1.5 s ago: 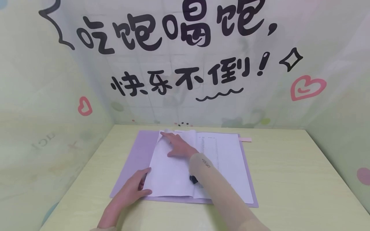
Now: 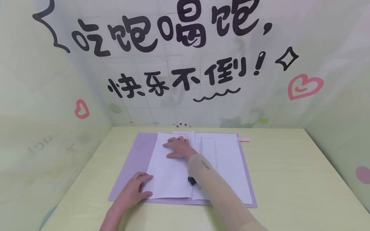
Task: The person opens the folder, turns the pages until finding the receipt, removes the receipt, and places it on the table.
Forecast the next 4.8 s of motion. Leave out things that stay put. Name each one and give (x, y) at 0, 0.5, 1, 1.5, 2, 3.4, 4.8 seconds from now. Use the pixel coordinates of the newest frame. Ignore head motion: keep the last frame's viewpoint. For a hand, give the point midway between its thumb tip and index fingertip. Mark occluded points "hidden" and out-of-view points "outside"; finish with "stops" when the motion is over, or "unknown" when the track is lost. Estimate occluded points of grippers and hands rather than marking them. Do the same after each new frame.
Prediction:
right hand: (160, 151) (160, 151) (169, 138) (196, 129) (216, 132) (229, 140) (228, 139)

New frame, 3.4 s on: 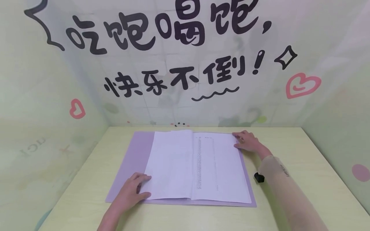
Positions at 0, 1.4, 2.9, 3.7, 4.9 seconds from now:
white page with narrow printed table: (219, 166) (218, 165) (218, 164) (218, 159) (189, 156)
right hand: (228, 139) (227, 138) (227, 133) (223, 121) (178, 112)

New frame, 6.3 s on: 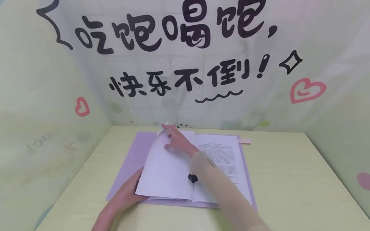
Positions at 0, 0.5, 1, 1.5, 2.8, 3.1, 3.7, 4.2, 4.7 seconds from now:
right hand: (159, 135) (158, 142) (157, 145) (157, 151) (162, 139) (174, 131) (207, 124) (226, 131) (229, 138)

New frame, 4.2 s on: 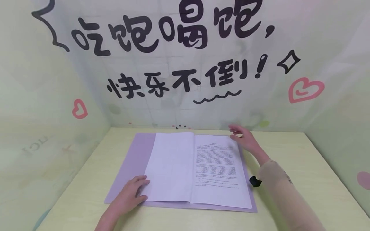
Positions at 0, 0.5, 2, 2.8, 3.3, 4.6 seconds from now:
white page with dense text: (219, 169) (219, 169) (219, 169) (219, 168) (219, 167) (210, 157)
right hand: (225, 131) (228, 138) (230, 144) (229, 143) (229, 139) (210, 116)

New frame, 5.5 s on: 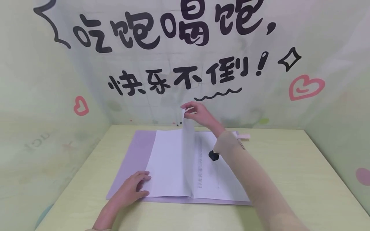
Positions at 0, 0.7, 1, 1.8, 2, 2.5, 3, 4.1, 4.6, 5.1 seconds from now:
white page with dense text: (188, 155) (170, 159) (168, 160) (170, 163) stops
right hand: (178, 111) (159, 124) (156, 131) (157, 142) (157, 142) (158, 148) (158, 149) (166, 139) (198, 126) (226, 124)

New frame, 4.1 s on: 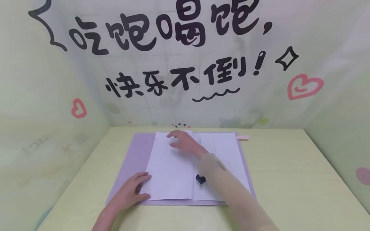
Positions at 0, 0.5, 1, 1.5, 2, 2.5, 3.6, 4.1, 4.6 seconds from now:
white page with narrow printed chart: (220, 165) (220, 165) (220, 165) (220, 165) (220, 165) (220, 166) (220, 164) (212, 157) (200, 156)
right hand: (164, 141) (196, 127) (224, 125) (229, 134) (228, 139) (228, 140) (225, 129) (216, 117) (197, 112)

